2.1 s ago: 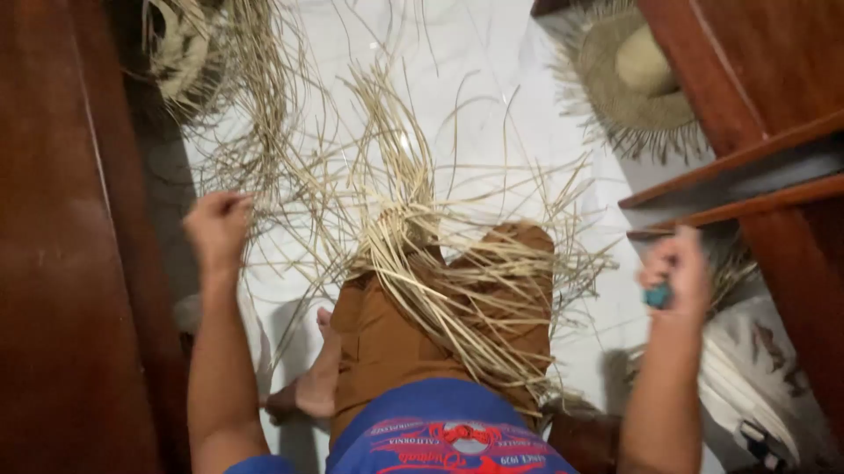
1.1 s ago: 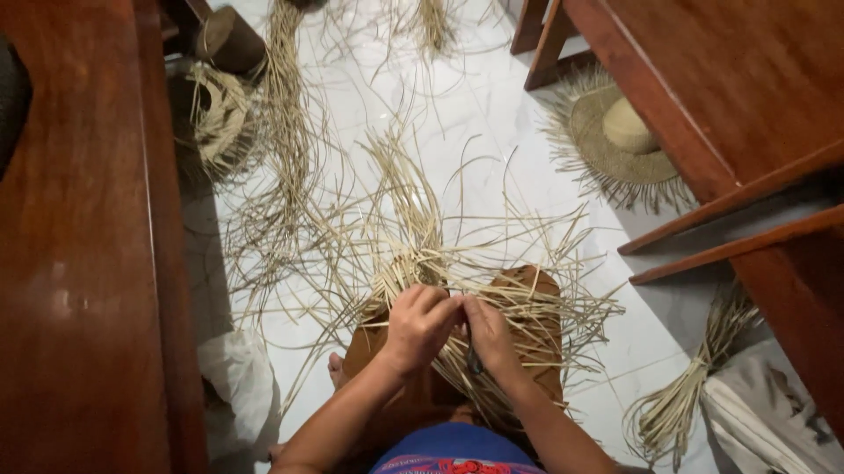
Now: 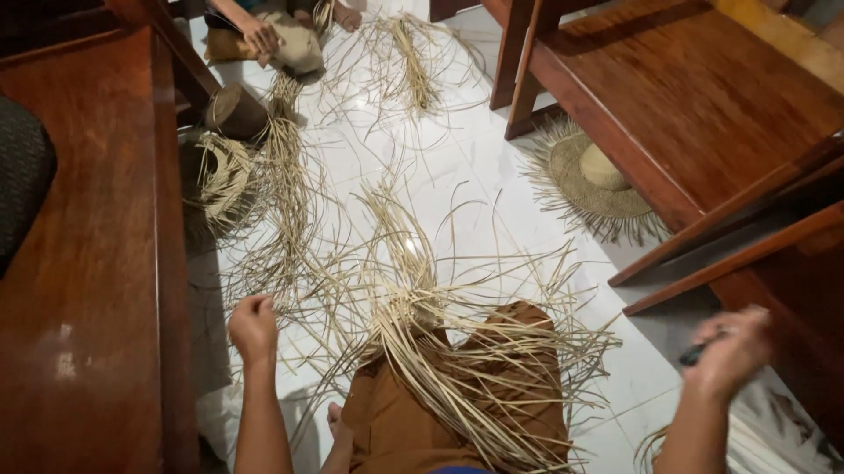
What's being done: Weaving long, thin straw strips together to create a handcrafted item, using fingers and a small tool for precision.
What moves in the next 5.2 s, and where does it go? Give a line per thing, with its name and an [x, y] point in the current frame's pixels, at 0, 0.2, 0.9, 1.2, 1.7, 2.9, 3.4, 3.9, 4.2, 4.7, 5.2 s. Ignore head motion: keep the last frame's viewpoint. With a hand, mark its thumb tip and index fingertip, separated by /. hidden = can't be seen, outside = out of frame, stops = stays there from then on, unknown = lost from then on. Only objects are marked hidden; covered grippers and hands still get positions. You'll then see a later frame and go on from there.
teal-handled scissors: [696, 352] [647, 358] [530, 375] [486, 381] [600, 332] [642, 356] [487, 406] [598, 375] [637, 383] [581, 403] [581, 403]
single long straw strip: [488, 323] [480, 326] [457, 334] [462, 337] [497, 317] [469, 317] [468, 347] [476, 315] [293, 297] [350, 263] [422, 283]
left hand: [265, 305]/[267, 301] [355, 301]/[356, 298] [459, 344]/[455, 336] [451, 342]/[449, 338] [391, 341]/[389, 336] [302, 302]/[299, 302] [452, 347]/[464, 339] [368, 308]/[374, 306] [279, 290]/[285, 294] [344, 263]/[348, 263] [414, 280]/[416, 277]
right hand: [761, 313]/[728, 324] [549, 340]/[536, 349] [462, 332]/[455, 355] [479, 320]/[470, 351] [607, 274]/[583, 298] [643, 310]/[638, 324] [479, 347]/[465, 382] [599, 318]/[597, 339] [657, 345]/[646, 360] [615, 337]/[627, 333] [427, 284]/[429, 280]

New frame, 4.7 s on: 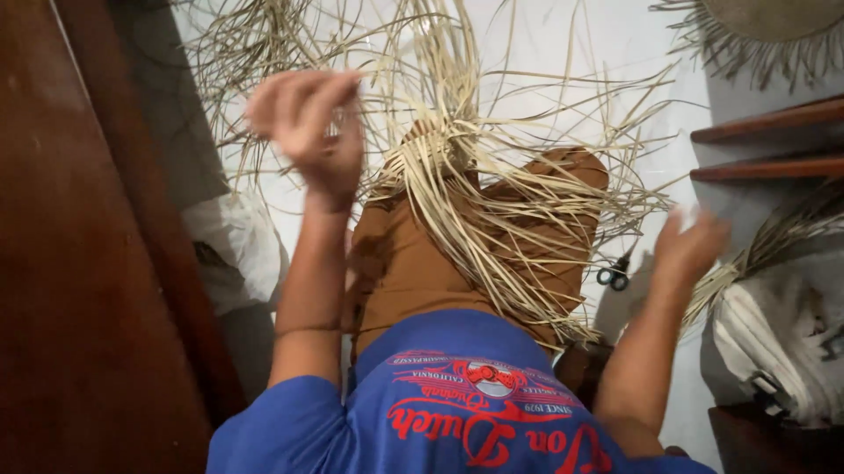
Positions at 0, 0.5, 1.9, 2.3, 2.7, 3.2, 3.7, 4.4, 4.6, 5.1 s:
single long straw strip: [361, 79] [467, 124] [529, 187] [415, 248] [492, 181] [482, 136] [370, 165] [403, 145] [420, 140] [415, 140]
left hand: [352, 79]/[358, 79] [455, 118]/[458, 114] [195, 173]/[195, 165] [345, 122]/[346, 125] [476, 201]/[482, 204] [349, 186]/[367, 180] [283, 148]/[260, 125] [385, 155]/[387, 162] [392, 152]/[395, 163] [399, 157]/[405, 162]
right hand: [669, 216]/[687, 213] [473, 126]/[478, 121] unknown

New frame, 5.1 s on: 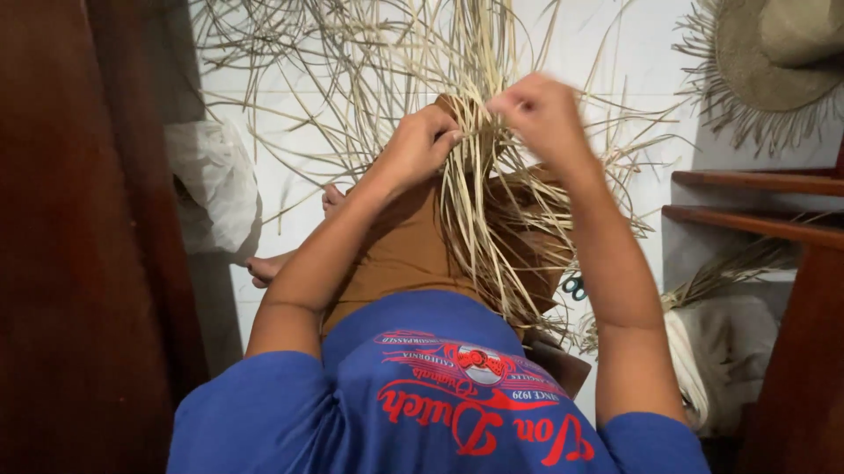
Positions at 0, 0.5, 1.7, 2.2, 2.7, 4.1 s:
partly woven straw piece: [471, 136] [473, 143] [479, 146] [479, 154] stops
left hand: [456, 135]/[459, 142] [462, 145]/[462, 140] [464, 145]/[466, 144] [472, 154]/[471, 155] [462, 152]/[467, 148] [473, 150]/[471, 149]
right hand: [496, 102]/[502, 115] [467, 125]/[472, 121] [474, 176]/[470, 176] [477, 128]/[474, 149] [473, 137]/[475, 136] [488, 120]/[492, 146]

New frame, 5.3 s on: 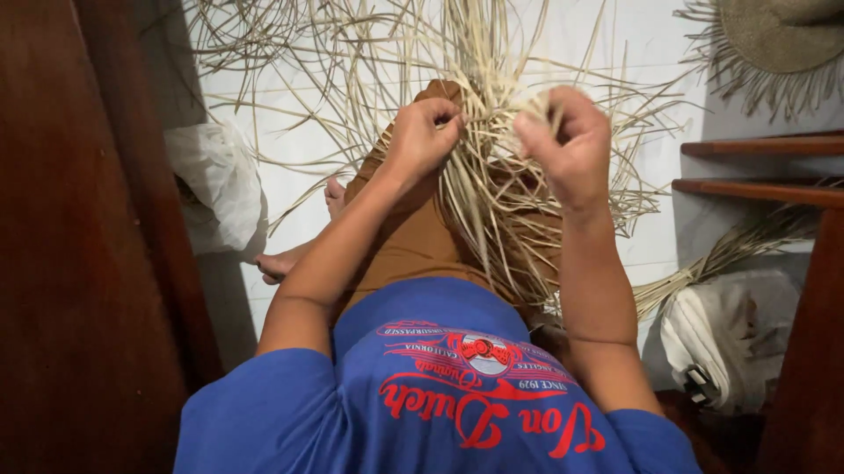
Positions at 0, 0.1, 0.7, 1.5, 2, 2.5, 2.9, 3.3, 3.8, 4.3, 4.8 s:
left hand: [466, 121]/[464, 120] [461, 122]/[456, 127] [467, 121]/[464, 132] [470, 126]/[468, 131] [469, 123]/[471, 117] [471, 129]/[464, 135] [464, 112]/[461, 109] [465, 125]/[462, 142] [462, 118]/[456, 142] [459, 121]/[459, 129] [463, 113]/[465, 121]
right hand: [519, 123]/[527, 117] [492, 124]/[502, 120] [472, 143]/[476, 151] [485, 99]/[481, 104] [483, 99]/[491, 96] [477, 147]/[496, 141] [532, 123]/[543, 108] [472, 150]/[487, 157] [474, 156]/[478, 165] [469, 52]/[465, 33] [474, 132]/[485, 141]

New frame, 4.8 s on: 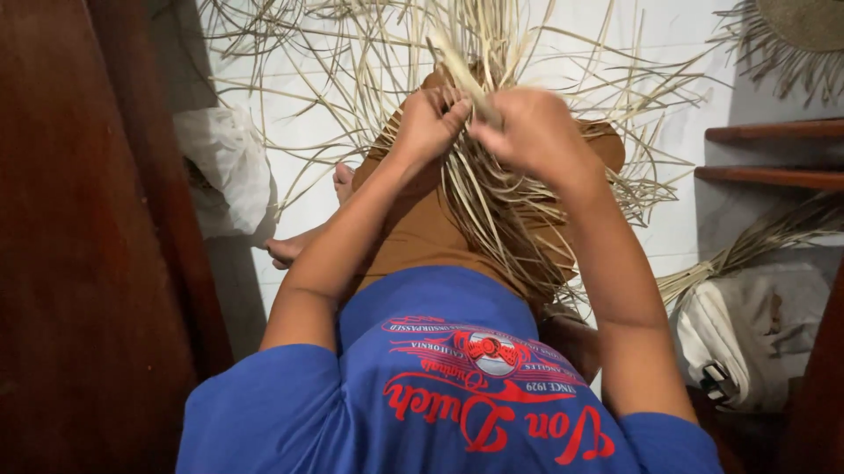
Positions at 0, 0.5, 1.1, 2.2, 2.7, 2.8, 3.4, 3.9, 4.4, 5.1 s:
partly woven straw piece: [472, 121] [484, 117] [486, 117] [482, 112] [482, 106] [477, 114] [490, 115] [468, 132] [474, 135] [506, 114]
left hand: [468, 106]/[470, 115] [472, 106]/[468, 118] [476, 110]/[480, 108] [472, 95]/[455, 123] [475, 109]/[461, 66] [459, 108]/[468, 97] [491, 114]/[478, 116] [459, 72]/[459, 88] [411, 63]/[428, 80] outside
right hand: [479, 126]/[491, 135] [496, 132]/[497, 133] [488, 135]/[490, 150] [496, 105]/[508, 103] [467, 164]/[465, 155] [490, 158]/[487, 142] [495, 236]/[499, 193] [478, 207]/[468, 178] [484, 210]/[476, 180] [474, 236]/[500, 191]

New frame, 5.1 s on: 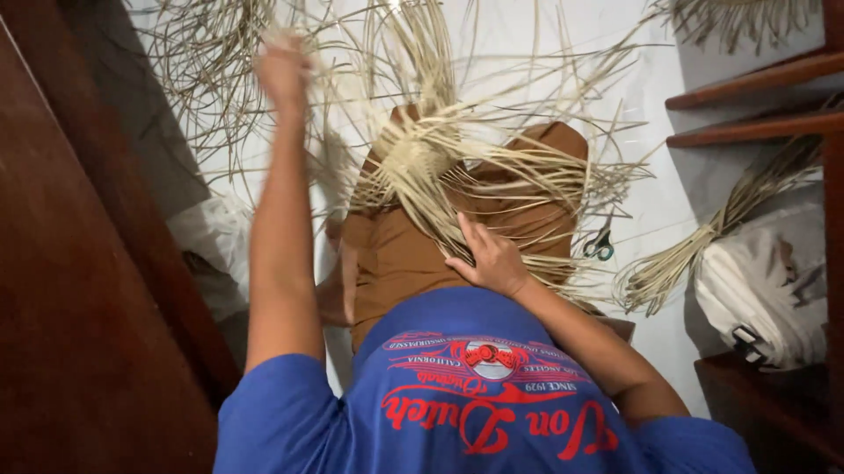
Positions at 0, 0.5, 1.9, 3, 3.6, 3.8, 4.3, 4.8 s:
partly woven straw piece: [419, 158] [478, 139] [596, 209] stops
tied bundle of straw strips: [705, 234] [705, 234] [746, 248] [773, 213] [767, 207] [752, 206] [750, 223] [739, 227]
left hand: [298, 59]/[300, 55] [411, 148]/[407, 148] [400, 120]/[398, 105] [607, 350]/[639, 330] [735, 218]/[750, 208] [751, 252]/[771, 250] [634, 171]/[635, 168] [251, 53]/[257, 55]
right hand: [448, 262]/[459, 215] [464, 261]/[464, 219] [761, 230]/[748, 227] [788, 191]/[792, 191] [781, 198]/[794, 179] [765, 196]/[776, 176] [762, 206]/[764, 199] [736, 231]/[765, 222]

